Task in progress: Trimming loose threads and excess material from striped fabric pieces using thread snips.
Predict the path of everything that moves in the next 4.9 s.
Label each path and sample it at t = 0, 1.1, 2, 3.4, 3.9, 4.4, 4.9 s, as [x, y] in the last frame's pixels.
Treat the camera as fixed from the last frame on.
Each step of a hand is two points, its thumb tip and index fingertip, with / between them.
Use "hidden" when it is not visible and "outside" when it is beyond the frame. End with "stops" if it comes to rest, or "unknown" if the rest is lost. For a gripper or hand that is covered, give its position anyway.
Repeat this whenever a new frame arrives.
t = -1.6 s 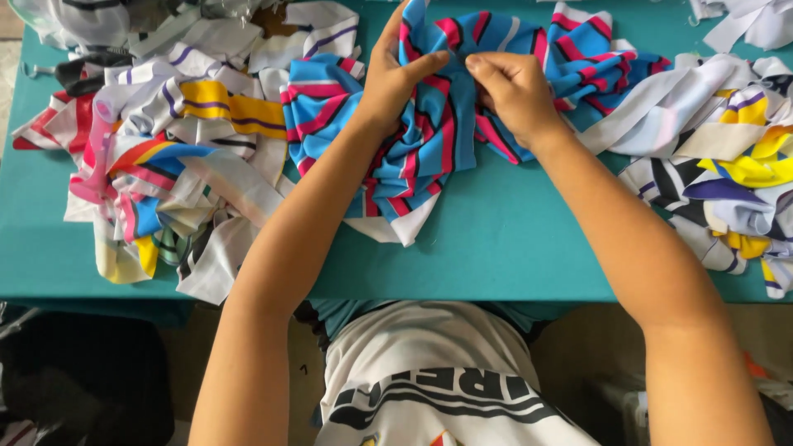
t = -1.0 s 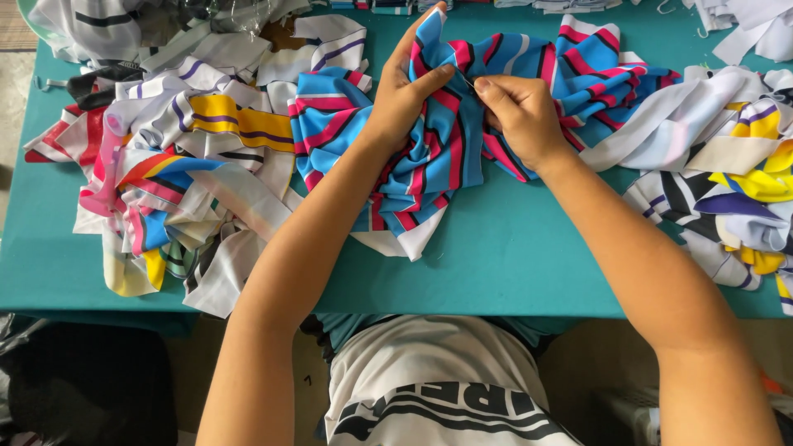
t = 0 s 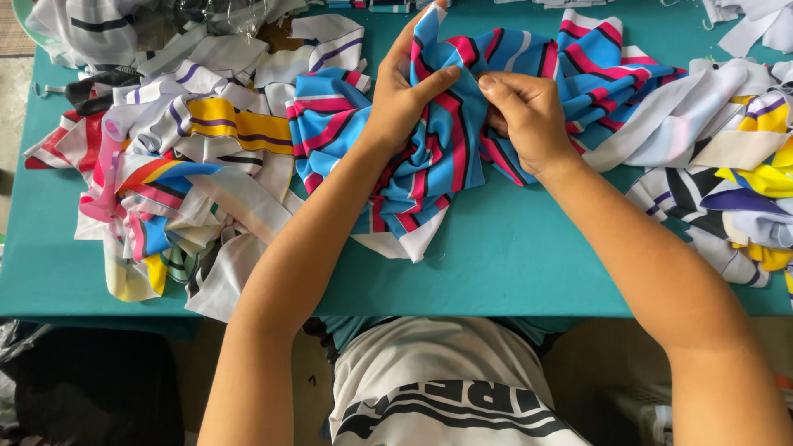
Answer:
left hand: [458, 68]/[442, 7] [459, 74]/outside [461, 78]/outside [464, 81]/outside [471, 87]/outside [468, 84]/outside [474, 94]/[451, 2]
right hand: [483, 82]/[484, 108] [484, 80]/[495, 113] [484, 82]/[488, 112] [485, 80]/[484, 106] [488, 79]/[496, 113] stops

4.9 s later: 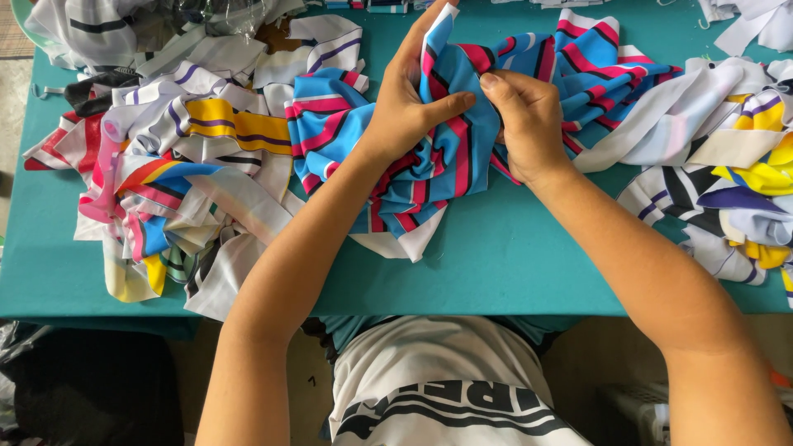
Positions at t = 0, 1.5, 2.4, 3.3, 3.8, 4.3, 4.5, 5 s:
left hand: [474, 95]/[451, 3] [478, 102]/[457, 8] [436, 53]/outside [463, 85]/outside [466, 88]/[440, 1] stops

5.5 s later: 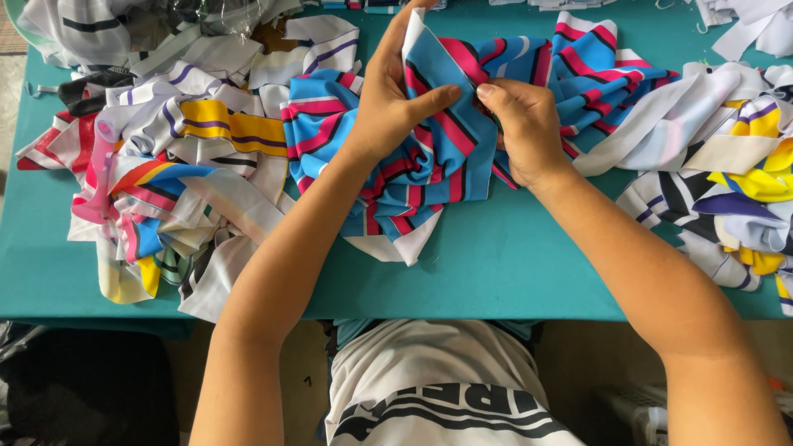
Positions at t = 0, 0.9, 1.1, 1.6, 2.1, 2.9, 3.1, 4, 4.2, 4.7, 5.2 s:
blue and pink striped fabric piece: [415, 152] [417, 162] [418, 162] [418, 160] [419, 162] [418, 160] [418, 162] [411, 155] [407, 156] [399, 179] [401, 178]
blue and pink striped fabric piece: [592, 82] [592, 82] [592, 82] [592, 82] [592, 82] [592, 82] [592, 82] [592, 82] [598, 83] [576, 99] [630, 60]
thread snips: hidden hidden hidden hidden hidden hidden hidden [533, 60] [522, 95] [668, 14] hidden
left hand: [457, 89]/[427, 3] [472, 105]/[453, 7] [472, 107]/[453, 9] [469, 105]/[449, 6] [472, 109]/[458, 12] [469, 107]/[451, 9] [472, 110]/[455, 11] [434, 72]/[425, 5] [437, 80]/[423, 24] [476, 128]/[469, 89] [475, 126]/[468, 92]
right hand: [484, 89]/[490, 120] [486, 85]/[493, 119] [483, 86]/[494, 120] [483, 87]/[497, 122] [483, 88]/[486, 119] [484, 88]/[494, 121] [485, 88]/[486, 116] [508, 55]/[504, 60] [490, 105]/[508, 73] outside/[647, 21] [678, 49]/[703, 47]

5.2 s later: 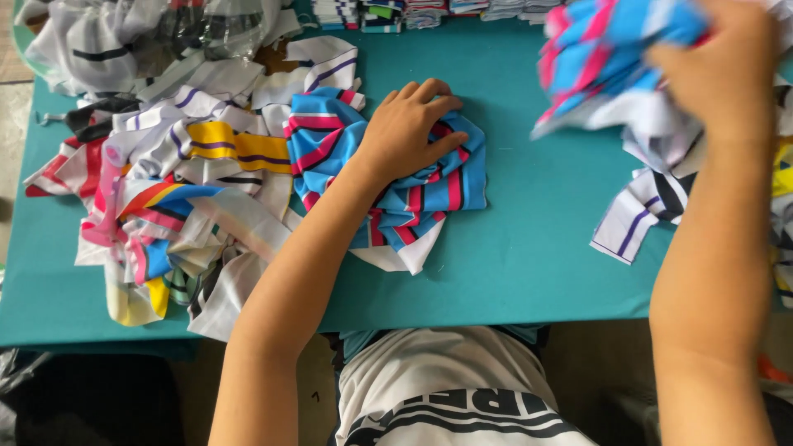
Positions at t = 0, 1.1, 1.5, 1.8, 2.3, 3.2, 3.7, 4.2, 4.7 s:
blue and pink striped fabric piece: [399, 188] [452, 136] [448, 146] [423, 155] [431, 149] [423, 135] [424, 133] [427, 132] [431, 129]
blue and pink striped fabric piece: [613, 68] [741, 78] stops
thread snips: hidden [676, 58] [730, 23] [663, 55] [569, 100] [559, 98] [548, 86] [539, 94] [534, 93]
left hand: [468, 135]/[460, 104] [420, 152]/[407, 141] [378, 105]/[378, 97] [377, 106]/[377, 89] [367, 91]/[379, 76] [327, 62]/[340, 67] [353, 91]/[344, 82] stops
right hand: [658, 55]/[681, 53] [649, 12]/[670, 23] [690, 8]/[733, 5] [528, 142]/[546, 90] [552, 114]/[541, 104] [547, 100]/[539, 100] [543, 89]/[541, 88] [538, 96]/[533, 93] [540, 98]/[528, 92]

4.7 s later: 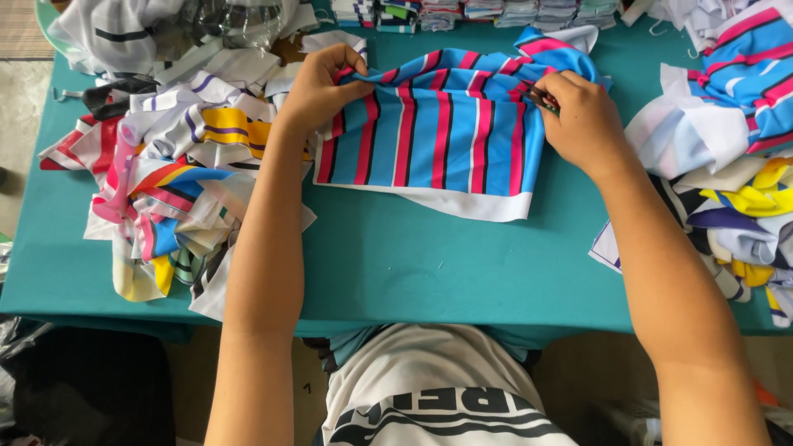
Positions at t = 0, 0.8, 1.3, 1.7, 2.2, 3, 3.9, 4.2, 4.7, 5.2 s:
blue and pink striped fabric piece: [440, 128] [465, 123] [451, 94] [470, 107] [463, 106] [480, 115] [519, 55] [443, 114] [442, 132] [522, 118]
thread snips: [543, 99] [527, 131] [549, 109] [567, 91] [568, 85] [549, 105] [664, 81] [570, 175] [507, 122] [570, 94]
left hand: [370, 86]/[363, 76] [461, 157]/[470, 100] [412, 49]/[447, 55] [437, 71]/[414, 35] [424, 68]/[415, 43] [477, 147]/[475, 132] [414, 55]/[460, 52] [346, 32]/[333, 26] [444, 88]/[444, 37] [410, 57]/[386, 33]
right hand: [548, 104]/[537, 98] [518, 134]/[490, 137] [467, 139]/[477, 141] [524, 92]/[517, 82] [530, 90]/[542, 101] [498, 129]/[518, 137] [616, 95]/[617, 122] [550, 217]/[540, 204] [481, 124]/[475, 130] [664, 59]/[679, 42]

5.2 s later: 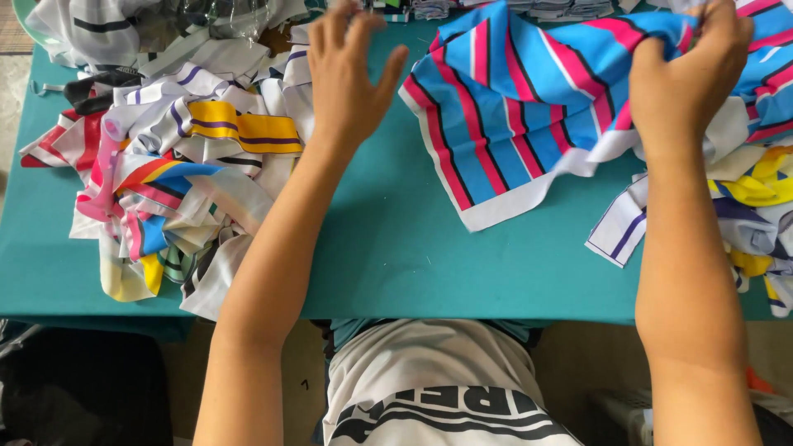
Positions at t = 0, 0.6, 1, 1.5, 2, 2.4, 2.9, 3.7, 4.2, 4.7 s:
blue and pink striped fabric piece: [520, 111] [513, 99] [503, 96] [507, 84] [508, 79] [526, 65] [529, 70] [554, 64] [545, 65] [546, 63]
thread snips: [570, 86] [650, 49] [552, 97] [535, 85] [540, 86] [517, 108] [480, 137] [486, 124] [470, 106] [481, 116]
left hand: [405, 50]/[381, 25] [412, 54]/[400, 85] [423, 117]/[394, 123] [459, 156]/[421, 151] [440, 127]/[446, 97] [453, 139]/[442, 77] [442, 122]/[430, 72] [453, 82]/[450, 44] [449, 74]/[440, 73] [455, 85]/[453, 50]
right hand: [666, 49]/[682, 32] [620, 53]/[611, 54] [545, 112]/[556, 117] [536, 92]/[535, 77] [529, 87]/[533, 72] [497, 115]/[481, 119] [463, 148]/[458, 162] [482, 84]/[467, 118] [470, 113]/[450, 117] [479, 100]/[458, 116]

